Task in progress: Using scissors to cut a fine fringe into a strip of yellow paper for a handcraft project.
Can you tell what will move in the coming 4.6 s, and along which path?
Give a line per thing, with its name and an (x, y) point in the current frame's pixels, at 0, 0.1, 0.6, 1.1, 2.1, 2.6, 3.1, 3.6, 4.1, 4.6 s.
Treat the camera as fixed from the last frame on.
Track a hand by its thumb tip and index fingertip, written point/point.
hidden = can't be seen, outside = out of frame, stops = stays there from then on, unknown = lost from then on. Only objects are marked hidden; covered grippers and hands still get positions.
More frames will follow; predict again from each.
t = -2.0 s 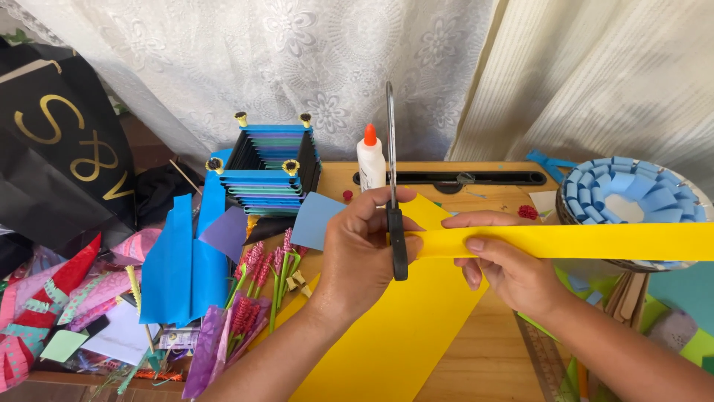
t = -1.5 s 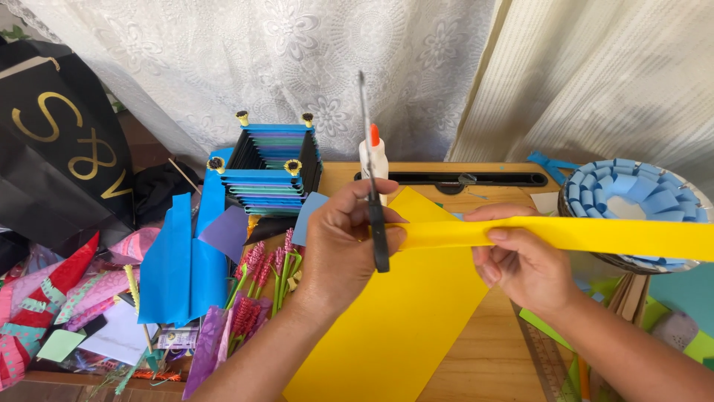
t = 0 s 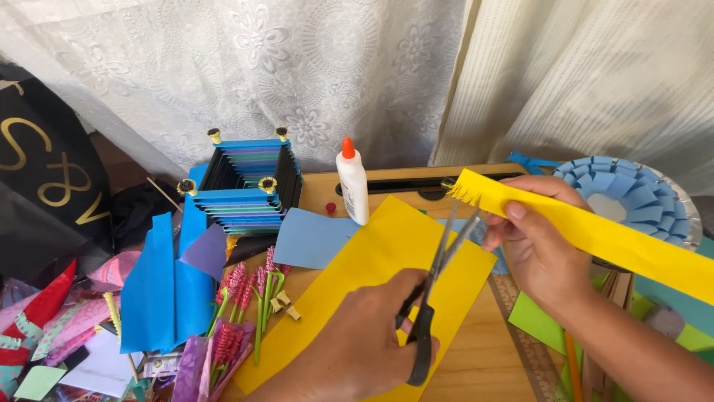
black-handled scissors: (432, 281) (439, 280) (438, 271) stops
long yellow paper strip: (582, 231) (579, 236) (552, 250) (548, 255) stops
left hand: (432, 342)/(431, 306) (440, 344)/(436, 302) (442, 321)/(440, 278) (441, 316)/(440, 273) (438, 316)/(439, 274) (427, 316)/(441, 270) (426, 312)/(435, 287) (427, 311)/(435, 287) (427, 312)/(435, 283) (432, 317)/(443, 274)
right hand: (511, 208)/(506, 188) (507, 214)/(499, 195) (476, 231)/(476, 222) (469, 235)/(472, 225) (467, 238)/(471, 229) (469, 236)/(472, 226) stops

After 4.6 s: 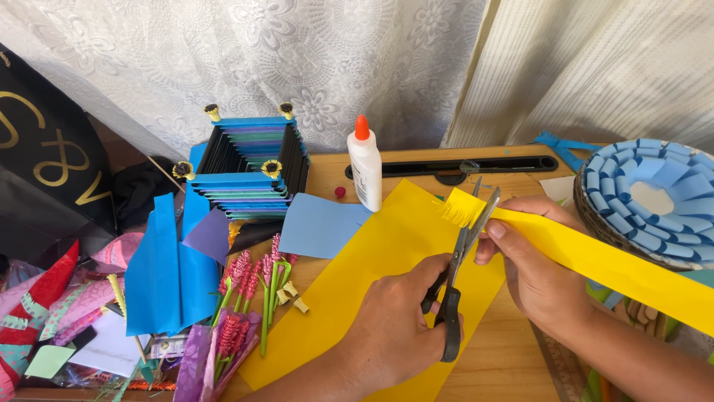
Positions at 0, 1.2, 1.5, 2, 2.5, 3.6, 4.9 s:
left hand: (450, 318)/(461, 272) (453, 320)/(461, 273) (453, 319)/(460, 273) (447, 315)/(452, 288) (445, 313)/(451, 290) (445, 319)/(455, 287) (447, 317)/(460, 277)

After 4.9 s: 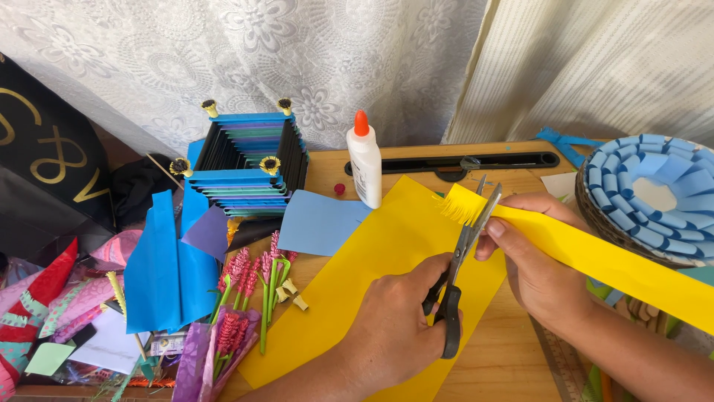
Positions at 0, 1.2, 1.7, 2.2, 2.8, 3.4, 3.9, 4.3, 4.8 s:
left hand: (447, 314)/(461, 274) (451, 317)/(460, 282) (452, 320)/(463, 277) (455, 319)/(463, 276) (447, 313)/(452, 290) (442, 311)/(452, 287) (441, 308)/(452, 283) (451, 317)/(460, 271) (446, 315)/(460, 273)

